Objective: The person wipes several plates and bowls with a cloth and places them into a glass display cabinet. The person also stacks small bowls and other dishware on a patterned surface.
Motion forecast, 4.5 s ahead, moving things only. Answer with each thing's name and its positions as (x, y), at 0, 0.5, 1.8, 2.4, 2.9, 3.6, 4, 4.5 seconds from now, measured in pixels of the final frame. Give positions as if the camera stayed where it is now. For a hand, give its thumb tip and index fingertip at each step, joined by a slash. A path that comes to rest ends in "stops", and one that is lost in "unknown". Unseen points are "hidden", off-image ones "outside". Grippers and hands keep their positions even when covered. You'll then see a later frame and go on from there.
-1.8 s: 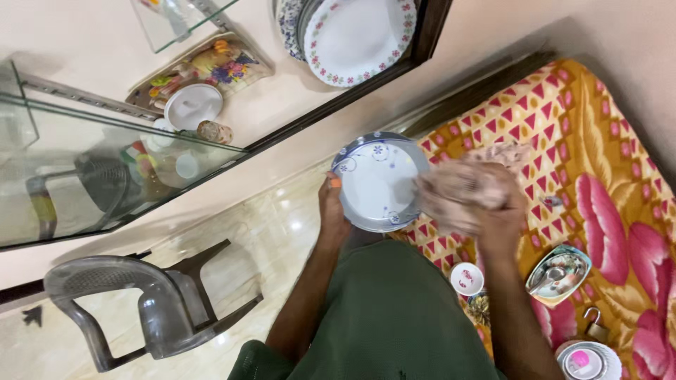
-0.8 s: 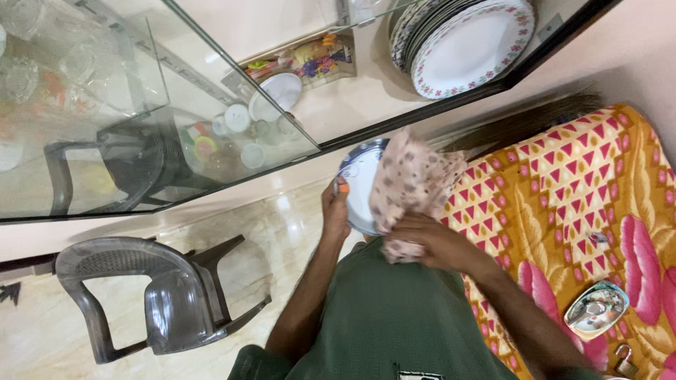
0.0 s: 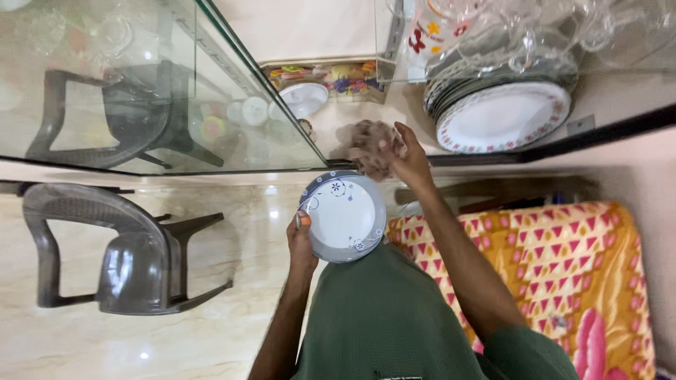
pink dotted cloth: (372, 148) (354, 130) (354, 130) (354, 130) (354, 130) (354, 130) (354, 130) (362, 125)
small blue-rimmed floral plate: (342, 216) (387, 200) (487, 122) stops
small blue-rimmed floral plate: hidden hidden (363, 208) (371, 203) (374, 201) (389, 193) (397, 193) (360, 215)
left hand: (304, 212)/(317, 206) (348, 195)/(354, 189) (329, 198)/(339, 196) (336, 191)/(346, 189) (340, 186)/(349, 185) (356, 180)/(362, 178) (361, 180)/(366, 177) (327, 208)/(334, 202)
right hand: (383, 143)/(394, 122) (418, 188)/(428, 174) (500, 115)/(491, 106) (495, 112)/(503, 96) (492, 110)/(501, 93) (418, 170)/(424, 159) (426, 169)/(428, 161) (374, 146)/(379, 109)

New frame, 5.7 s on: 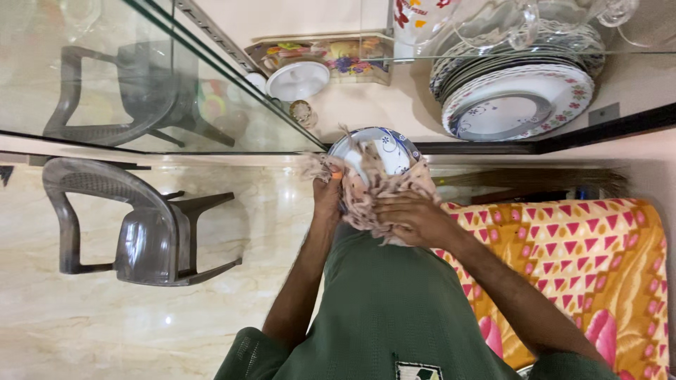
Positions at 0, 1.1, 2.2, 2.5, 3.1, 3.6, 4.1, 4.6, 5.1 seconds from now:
pink dotted cloth: (380, 195) (450, 225) (536, 204) (600, 126) (572, 125) (569, 128) (442, 183) (358, 134) (384, 146)
small blue-rimmed floral plate: (376, 164) (360, 185) (490, 159) (497, 120) (491, 110) (490, 108) (494, 128) stops
small blue-rimmed floral plate: hidden hidden (379, 192) (361, 195) (357, 194) (360, 194) (356, 193) (359, 207) (354, 181)
left hand: (339, 167)/(341, 164) (332, 184)/(328, 175) (353, 180)/(355, 175) (334, 183)/(337, 178) (328, 184)/(331, 180) (331, 182)/(335, 178) (326, 182)/(331, 178) (319, 180)/(333, 179) (323, 174)/(336, 177)
right hand: (389, 226)/(382, 214) (452, 201)/(459, 211) (527, 161)/(528, 161) (526, 121)/(523, 119) (493, 95)/(495, 90) (499, 105)/(497, 99) (430, 130)/(437, 147) (353, 184)/(343, 152) (378, 195)/(371, 163)

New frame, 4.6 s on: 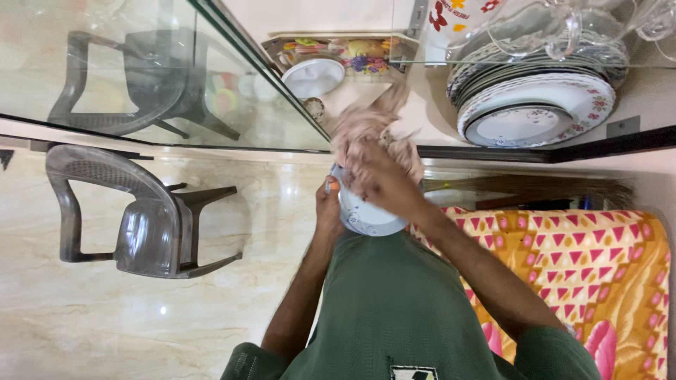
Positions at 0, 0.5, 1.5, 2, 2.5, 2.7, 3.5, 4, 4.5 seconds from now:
pink dotted cloth: (372, 132) (397, 145) (408, 135) (377, 124) stops
small blue-rimmed floral plate: (370, 206) (360, 185) (350, 203) (378, 202) (427, 193) (482, 167) (502, 119) (496, 123) (494, 125)
small blue-rimmed floral plate: hidden hidden hidden hidden (371, 210) (379, 201) (360, 197) stops
left hand: (330, 177)/(344, 177) (334, 172)/(348, 175) (312, 191)/(325, 189) (337, 182)/(353, 180) (352, 184)/(360, 182) (345, 185)/(353, 184) (325, 184)/(335, 185) stops
right hand: (365, 182)/(355, 150) (389, 194)/(383, 162) (429, 119)/(434, 94) (406, 174)/(414, 163) (456, 165)/(458, 160) (513, 148)/(514, 135) (517, 109)/(508, 100) (508, 110)/(500, 97) (504, 108)/(494, 90)

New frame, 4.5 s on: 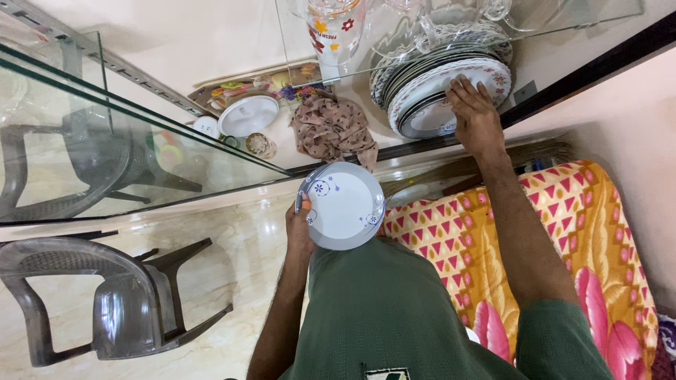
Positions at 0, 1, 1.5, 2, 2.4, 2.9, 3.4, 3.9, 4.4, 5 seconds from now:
pink dotted cloth: (333, 129) (333, 129) (333, 129) (344, 127) (372, 149) (391, 193) (354, 198) (370, 193) (373, 198) (459, 203)
small blue-rimmed floral plate: (435, 116) (433, 118) (451, 126) stops
small blue-rimmed floral plate: (341, 206) (340, 206) (345, 205) (330, 226) (329, 222) (349, 211) (350, 205) (362, 221) (360, 226) (367, 201)
left hand: (305, 196)/(314, 196) (304, 198)/(315, 197) (313, 199)/(320, 197) (301, 225)/(304, 220) (298, 220)/(302, 217) (323, 206)/(326, 200) (338, 198)/(340, 190) (349, 201)/(349, 191) (351, 209)/(348, 187) (351, 203)/(343, 182)
right hand: (458, 107)/(446, 91) (457, 114)/(456, 84) (384, 161)/(381, 152) (357, 150)/(369, 129) (402, 141)/(402, 140) (413, 188)/(411, 176) (349, 237)/(362, 234) (370, 206)/(375, 172) (379, 240)/(362, 226) (464, 209)/(464, 194)

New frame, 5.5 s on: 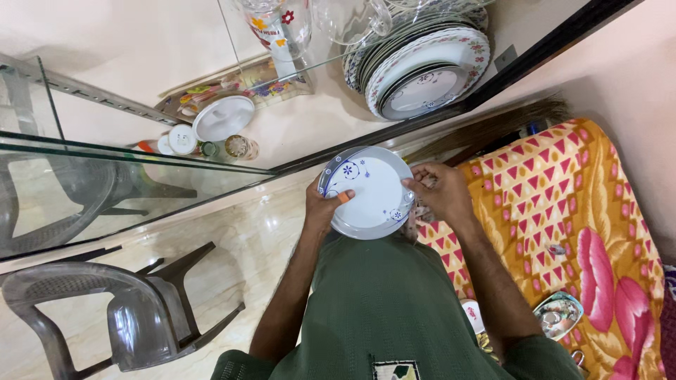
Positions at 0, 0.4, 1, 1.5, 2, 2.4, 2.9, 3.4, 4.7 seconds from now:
pink dotted cloth: (425, 203) (446, 182) (490, 94) (479, 105) (423, 104) (421, 110) (337, 174) (343, 176) (468, 247)
small blue-rimmed floral plate: (367, 192) (402, 145) (406, 94) (404, 96) (401, 95) (409, 105) stops
small blue-rimmed floral plate: hidden (349, 192) (326, 199) (329, 198) (329, 196) (330, 194) (327, 205) (325, 216) (411, 134)
left hand: (354, 193)/(344, 169) (334, 185)/(327, 170) (304, 195)/(301, 185) (302, 191)/(304, 184) (302, 190)/(304, 182) (299, 187)/(304, 180) (283, 175)/(302, 163) (287, 171)/(312, 175) (367, 149)/(363, 130)
right hand: (406, 184)/(409, 176) (447, 137)/(449, 130) (442, 83)/(437, 79) (428, 77)/(424, 67) (426, 79)/(425, 58) (427, 83)/(434, 62) (311, 212)/(296, 188) (330, 215)/(316, 204) (461, 129)/(448, 120)

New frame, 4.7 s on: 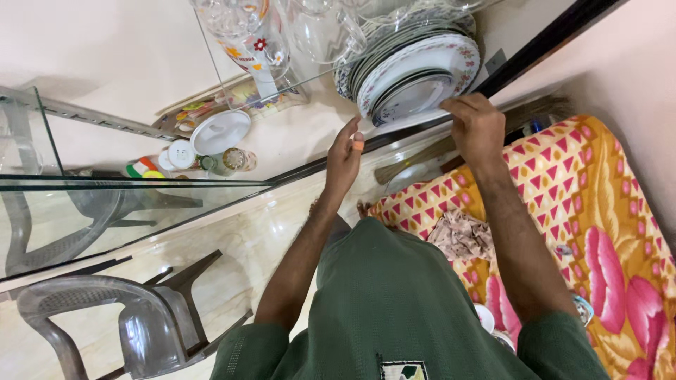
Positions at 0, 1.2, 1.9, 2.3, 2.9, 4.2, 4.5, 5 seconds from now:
small blue-rimmed floral plate: (407, 119) (410, 98) (406, 97) (405, 98) stops
left hand: (363, 137)/(358, 118) (369, 127)/(359, 105) (385, 136)/(373, 99) (381, 136)/(368, 102) (379, 126)/(369, 97) (376, 84)/(386, 46) (375, 90)/(387, 54) (381, 79)/(382, 45)
right hand: (456, 111)/(443, 103) (436, 85)/(422, 61) (434, 83)/(431, 65) (436, 83)/(426, 67) (423, 90)/(424, 60) (431, 92)/(414, 71) (424, 92)/(416, 73) (417, 91)/(426, 63)

